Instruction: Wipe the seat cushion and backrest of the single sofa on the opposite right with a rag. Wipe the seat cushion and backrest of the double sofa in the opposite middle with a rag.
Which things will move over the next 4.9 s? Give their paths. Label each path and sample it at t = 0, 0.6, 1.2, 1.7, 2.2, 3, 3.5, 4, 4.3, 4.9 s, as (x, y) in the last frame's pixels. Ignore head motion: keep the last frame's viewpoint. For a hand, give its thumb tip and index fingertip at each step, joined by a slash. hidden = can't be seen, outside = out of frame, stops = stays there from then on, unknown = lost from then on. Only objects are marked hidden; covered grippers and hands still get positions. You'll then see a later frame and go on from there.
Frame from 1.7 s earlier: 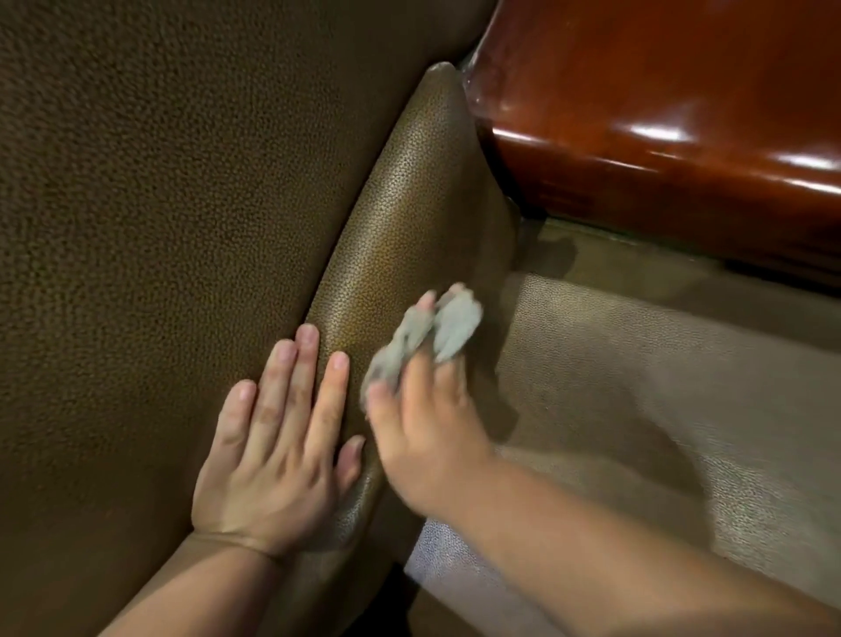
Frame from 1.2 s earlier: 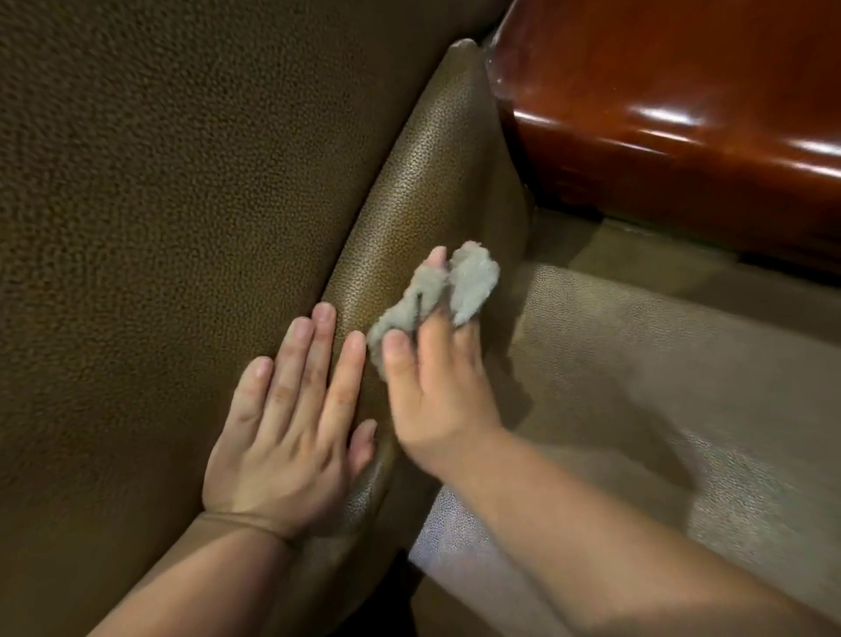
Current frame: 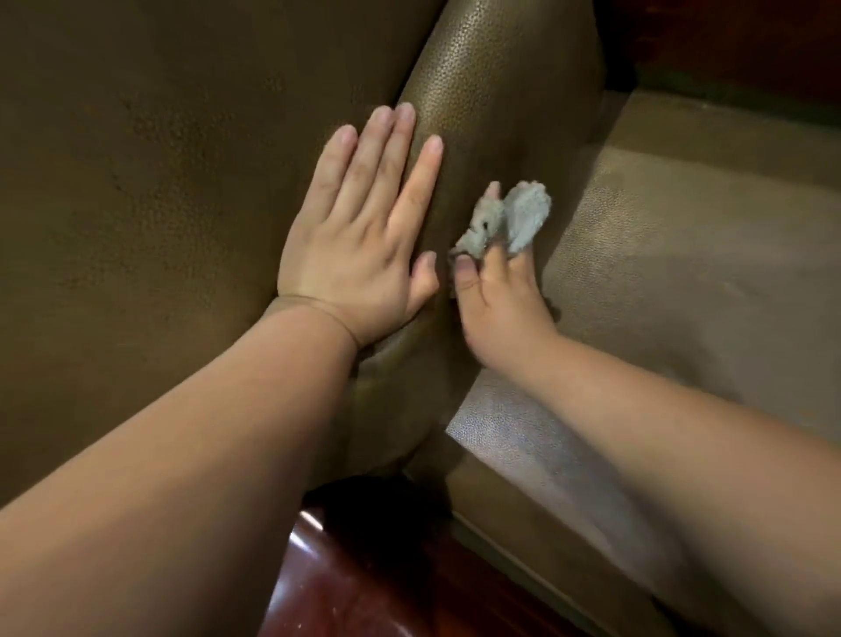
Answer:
small grey-blue rag: (506, 221) (477, 317) (464, 375) (477, 222) (448, 184) outside hidden hidden hidden hidden
left hand: (429, 244)/(423, 131) (384, 417)/(353, 316) (382, 414)/(363, 319) (383, 417)/(362, 322) (395, 415)/(362, 320) outside unknown
right hand: (468, 251)/(505, 211) (420, 339)/(475, 293) (421, 398)/(456, 354) (421, 274)/(463, 243) (402, 253)/(441, 191) outside unknown

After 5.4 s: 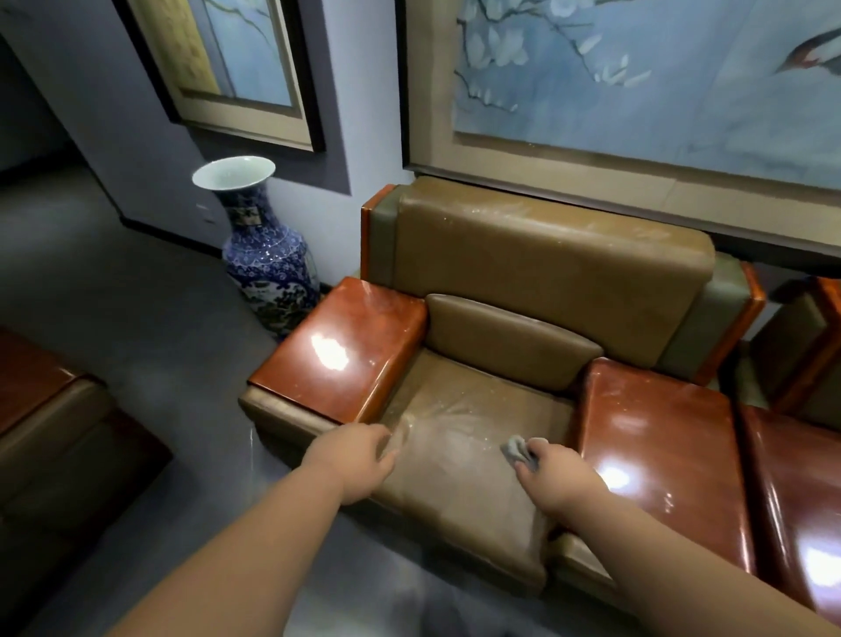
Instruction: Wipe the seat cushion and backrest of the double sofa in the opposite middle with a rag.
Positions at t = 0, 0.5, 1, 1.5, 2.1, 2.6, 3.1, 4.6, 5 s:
small grey-blue rag: (519, 450) (463, 399) (436, 405) (387, 454) (393, 435) (404, 425) (398, 426) (394, 415) (394, 418)
left hand: (395, 452)/(390, 436) (364, 391)/(359, 385) (345, 384)/(350, 374) (323, 413)/(337, 395) (345, 422)/(355, 398) (342, 420)/(353, 400) (342, 420)/(353, 400) (360, 393)/(364, 375) (363, 377)/(363, 356)
right hand: (512, 459)/(521, 457) (461, 400)/(466, 400) (431, 408)/(438, 413) (378, 458)/(385, 464) (380, 437)/(393, 421) (394, 436)/(399, 414) (376, 438)/(386, 424) (376, 423)/(382, 410) (372, 431)/(377, 421)

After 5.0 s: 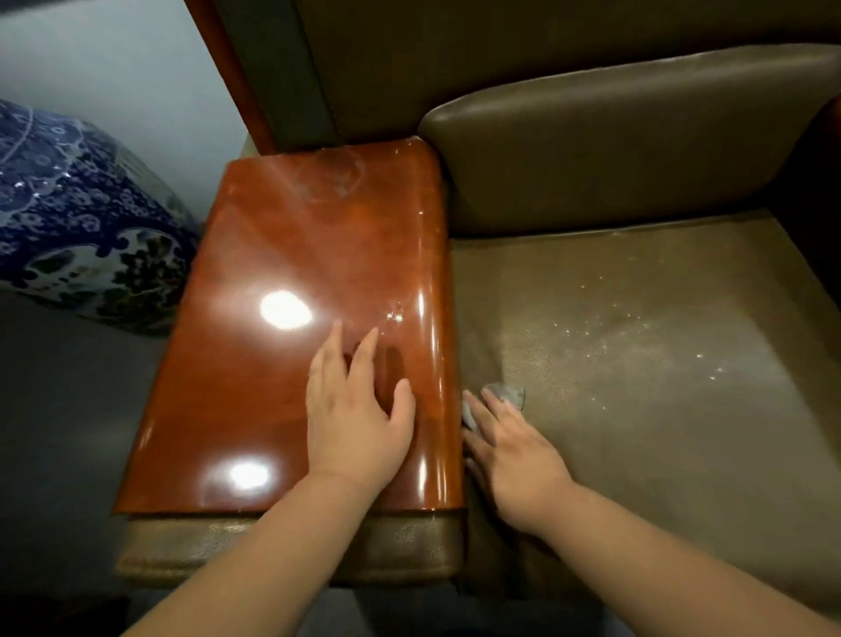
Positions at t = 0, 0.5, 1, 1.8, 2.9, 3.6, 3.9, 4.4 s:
small grey-blue rag: (493, 406) (487, 367) (483, 339) (479, 304) (530, 332) (536, 409) (637, 421) (707, 505)
left hand: (403, 366)/(373, 315) (411, 285)/(374, 252) (411, 297)/(374, 261) (408, 302)/(373, 263) (413, 295)/(376, 256) (415, 298)/(386, 257) (438, 319)/(432, 278) (510, 472)/(502, 445)
right hand: (468, 456)/(458, 425) (476, 411)/(460, 386) (482, 370)/(464, 342) (466, 337)/(455, 314) (525, 359)/(518, 322) (506, 450)/(511, 403) (582, 431)/(615, 399) (631, 500)/(675, 477)

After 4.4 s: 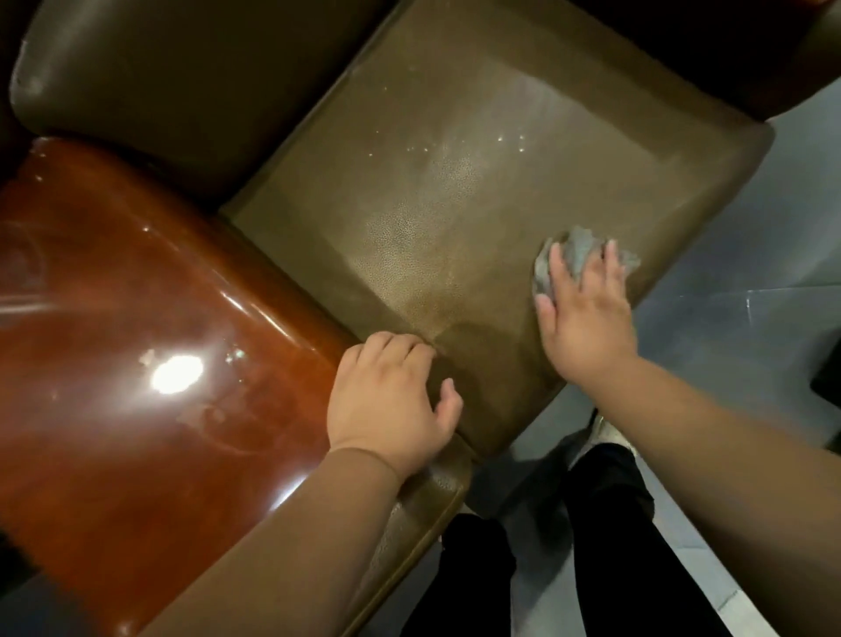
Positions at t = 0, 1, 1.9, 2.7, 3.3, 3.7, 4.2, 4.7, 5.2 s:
small grey-blue rag: (581, 260) (539, 301) (631, 166) (614, 87) (484, 191) (496, 156) (423, 204) (393, 215) (359, 168)
left hand: (446, 381)/(425, 361) (447, 385)/(423, 331) (552, 272)/(515, 223) (485, 251)/(395, 218) (493, 252)/(398, 216) (445, 246)/(388, 212) (376, 246)/(331, 217) (355, 232)/(317, 209) (330, 226)/(302, 204)
right hand: (536, 304)/(550, 257) (516, 353)/(510, 297) (604, 222)/(596, 171) (560, 136)/(570, 99) (496, 230)/(464, 202) (478, 203)/(464, 167) (420, 251)/(399, 215) (410, 247)/(380, 224) (374, 184)/(356, 160)

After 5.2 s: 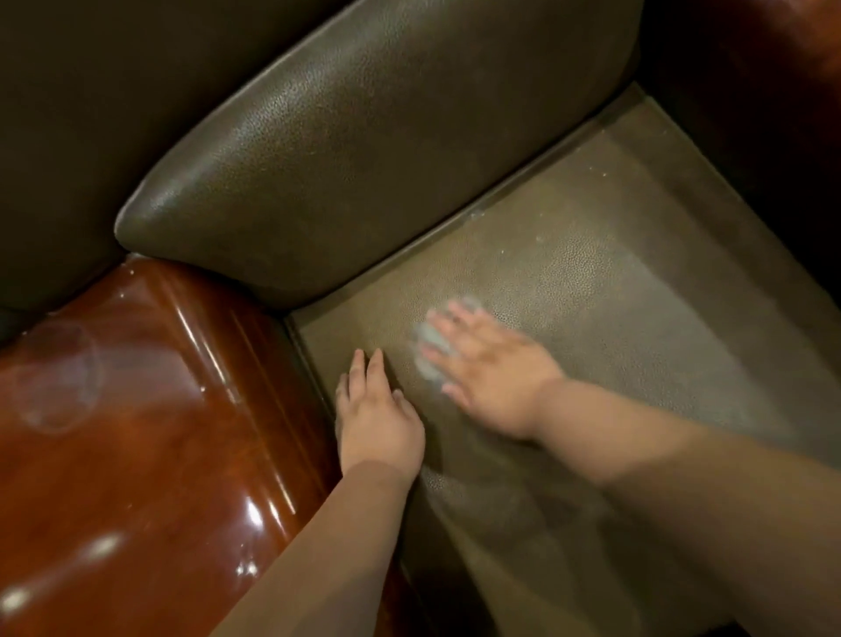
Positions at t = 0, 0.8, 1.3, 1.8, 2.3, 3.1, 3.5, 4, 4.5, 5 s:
small grey-blue rag: (445, 336) (413, 280) (402, 275) (361, 305) (413, 275) (548, 186) (597, 266) (644, 319) (582, 380) (642, 370)
left hand: (394, 386)/(374, 347) (421, 342)/(385, 307) (421, 347)/(385, 312) (353, 353)/(317, 334) (400, 341)/(363, 306) (482, 262)/(452, 228) (481, 264)/(450, 229) (486, 265)/(452, 230) (498, 316)/(465, 270) (502, 356)/(468, 303)
right hand: (456, 366)/(446, 320) (415, 303)/(394, 270) (405, 295)/(398, 267) (370, 319)/(360, 293) (433, 291)/(424, 262) (551, 213)/(547, 182) (590, 312)/(588, 266) (652, 364)/(651, 315) (615, 409)/(597, 363) (646, 414)/(629, 360)

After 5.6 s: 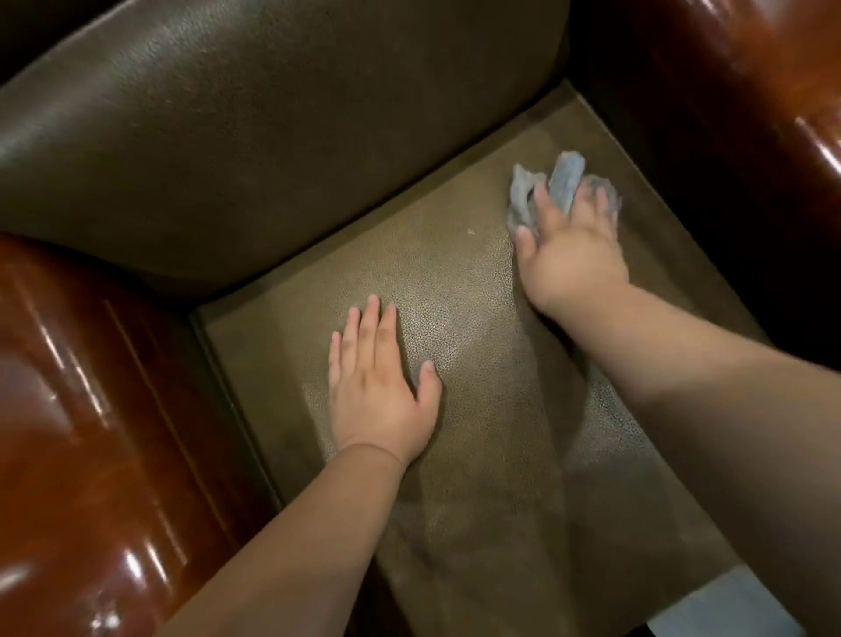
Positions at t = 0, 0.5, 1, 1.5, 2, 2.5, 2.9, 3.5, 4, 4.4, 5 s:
small grey-blue rag: (561, 194) (608, 251) (315, 381) hidden hidden hidden hidden hidden hidden hidden hidden
left hand: (423, 360)/(383, 305) (407, 390)/(380, 327) (183, 457)/(187, 388) unknown
right hand: (515, 235)/(531, 189) (561, 296)/(584, 255) (332, 394)/(336, 374) unknown

